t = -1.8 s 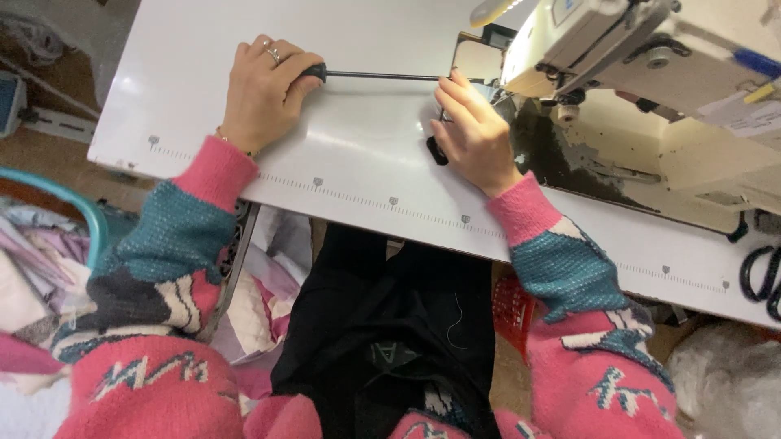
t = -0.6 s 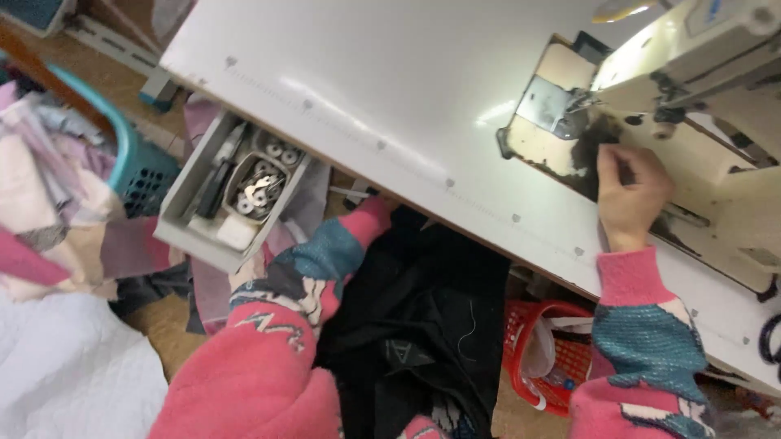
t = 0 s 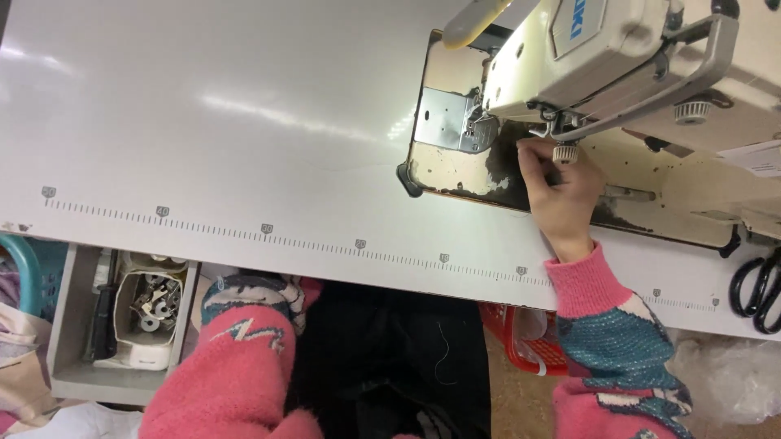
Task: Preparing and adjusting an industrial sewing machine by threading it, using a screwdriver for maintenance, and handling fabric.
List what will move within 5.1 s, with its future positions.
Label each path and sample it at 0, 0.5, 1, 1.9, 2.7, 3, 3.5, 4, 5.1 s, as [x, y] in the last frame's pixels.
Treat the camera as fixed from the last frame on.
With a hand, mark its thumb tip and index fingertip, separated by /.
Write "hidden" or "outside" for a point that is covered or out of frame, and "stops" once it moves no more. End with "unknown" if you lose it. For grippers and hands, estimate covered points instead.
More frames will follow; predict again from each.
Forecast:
metal bobbin case: hidden hidden hidden [390, 368] [390, 407] [408, 422] [481, 422] hidden hidden
pale silver bobbin: hidden hidden hidden hidden [411, 365] [446, 357] [731, 311] hidden hidden
grey plastic drawer of sewing parts: [122, 323] [122, 323] [122, 323] [122, 323] [122, 323] [122, 323] [122, 323] [122, 323] [117, 340]
left hand: [423, 184]/[415, 162] [393, 220]/[387, 200] [402, 224]/[397, 208] [393, 385]/[367, 371] [394, 416]/[361, 404] [413, 433]/[386, 410] [468, 423]/[472, 413] [27, 413]/[26, 378] [110, 399]/[116, 369]
right hand: [526, 147]/[521, 143] [528, 151]/[523, 146] [530, 148]/[526, 144] [399, 366]/[400, 335] [404, 374]/[415, 354] [438, 371]/[456, 350] [718, 310]/[735, 308] [747, 257]/[742, 258] [142, 297]/[119, 290]

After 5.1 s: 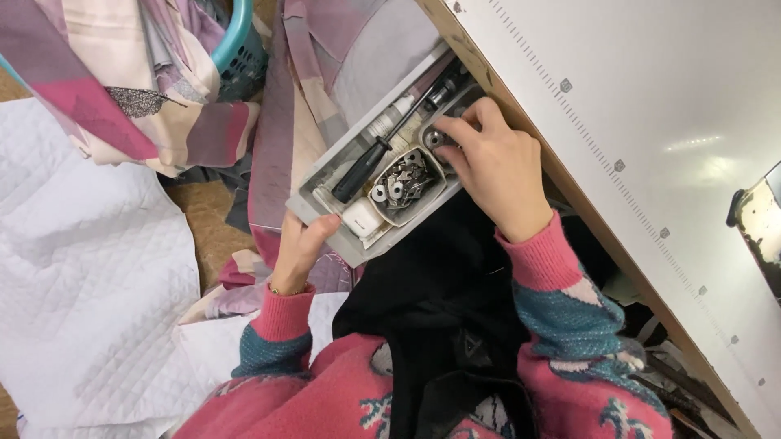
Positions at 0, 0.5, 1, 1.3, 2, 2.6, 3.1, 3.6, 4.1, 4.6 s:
left hand: [356, 212]/[344, 185] [350, 212]/[338, 185] [348, 212]/[340, 191] [349, 210]/[340, 188] [346, 212]/[337, 189] [348, 210]/[337, 189] [348, 208]/[339, 189] [345, 210]/[341, 192] [342, 209]/[341, 194] [351, 193]/[338, 185]
right hand: [447, 144]/[444, 125] [450, 131]/[448, 118] [458, 144]/[456, 133] [462, 152]/[463, 147] [475, 153]/[475, 151] [471, 147]/[476, 132] [480, 139]/[482, 123] [475, 140]/[476, 125] [479, 147]/[486, 134] [539, 146]/[526, 135]

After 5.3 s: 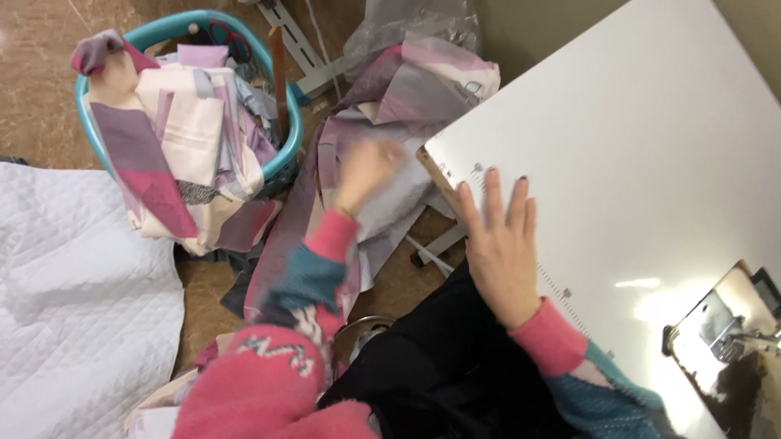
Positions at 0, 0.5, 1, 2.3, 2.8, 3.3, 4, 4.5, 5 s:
clear plastic box of bobbins: hidden hidden outside [465, 81] hidden hidden hidden hidden outside
right hand: [476, 240]/[462, 185] [498, 226]/[457, 173] [442, 234]/[451, 170] [507, 178]/[563, 135] [489, 180]/[544, 131] [489, 177]/[535, 133] outside [681, 389]/[705, 328] outside

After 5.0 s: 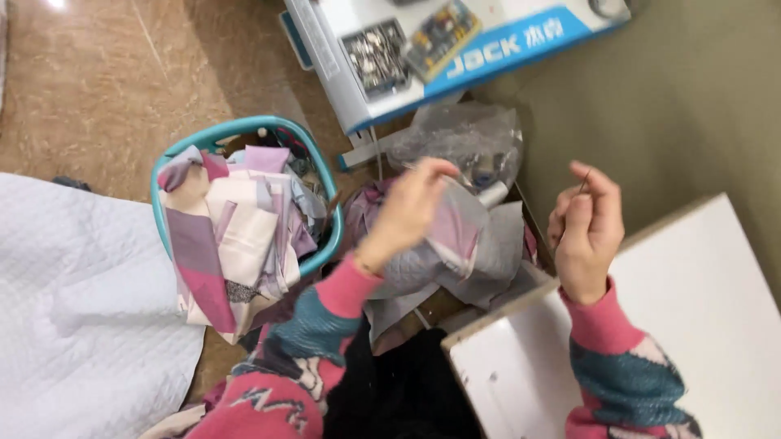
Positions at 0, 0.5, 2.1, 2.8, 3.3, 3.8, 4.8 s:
left hand: [441, 182]/[456, 171] [357, 6]/outside outside unknown
right hand: [585, 195]/[575, 169] [528, 52]/[518, 38] outside outside outside outside outside

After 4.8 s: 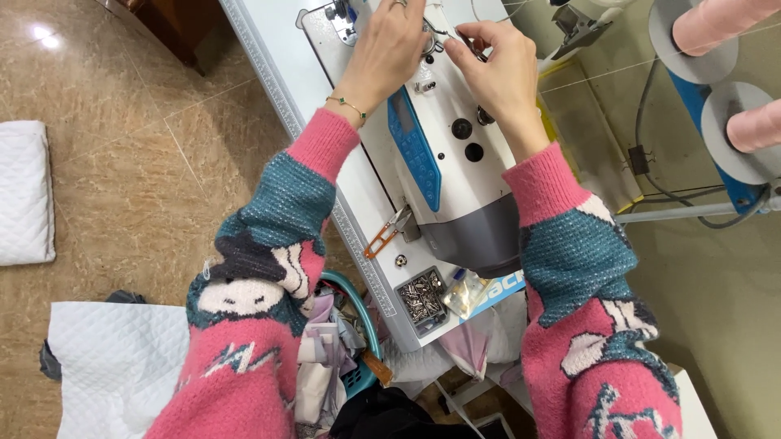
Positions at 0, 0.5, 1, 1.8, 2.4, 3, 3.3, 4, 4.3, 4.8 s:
metal thread snips: [470, 45] [427, 24] [444, 43] [482, 87] [463, 91] [442, 63] [438, 53] [460, 34] [455, 33] [448, 63]
dark steel bobbin: hidden [415, 25] [415, 35] [431, 94] [431, 96] [416, 72] [412, 64] [397, 69] [398, 60] [409, 70]
left hand: [428, 32]/outside [412, 41]/outside [419, 45]/outside [418, 102]/[420, 66] [420, 103]/[420, 74] [408, 77]/[403, 49] [405, 69]/[398, 42] [386, 71]/[385, 46] [389, 66]/[384, 38] [414, 80]/[388, 45]
right hand: [450, 41]/[456, 31] [417, 32]/[430, 28] [426, 12]/outside [432, 99]/[440, 84] [438, 94]/[447, 100] [419, 68]/[425, 77] [416, 60]/[423, 68] [442, 33]/[443, 45] [420, 46]/[420, 37] [421, 64]/[419, 73]

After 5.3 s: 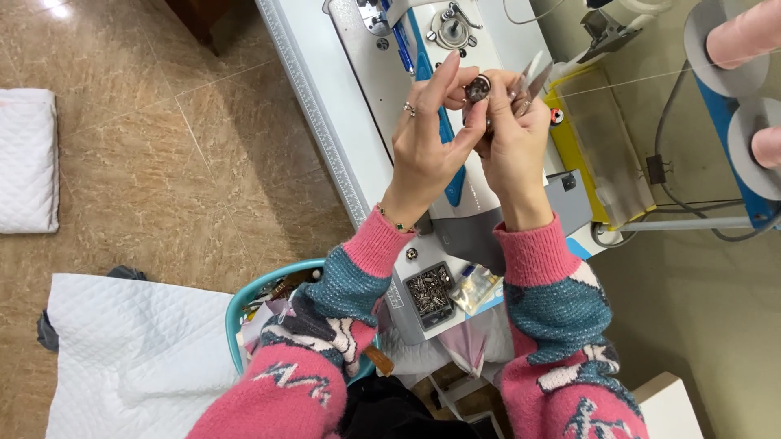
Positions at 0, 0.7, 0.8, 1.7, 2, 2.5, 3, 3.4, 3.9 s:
metal thread snips: [528, 85] [547, 120] [540, 131] [534, 151] [520, 164] [515, 165] [530, 157] [525, 158] [507, 165]
dark steel bobbin: [477, 89] [485, 109] [483, 110] [488, 129] [492, 134] [485, 137] [480, 137] [482, 141] [478, 150]
left hand: [482, 94]/[453, 63] [487, 118]/[457, 62] [486, 121]/[456, 62] [485, 136]/[479, 103] [487, 141]/[484, 120] [483, 145]/[482, 123] [482, 148]/[472, 111] [484, 150]/[481, 116] [480, 154]/[482, 116]
right hand: [496, 77]/[477, 85] [505, 107]/[499, 85] [496, 115]/[498, 97] [502, 126]/[492, 125] [502, 128]/[494, 128] [502, 135]/[492, 138] [492, 139]/[490, 133] [493, 140]/[488, 138] [494, 140]/[489, 146]

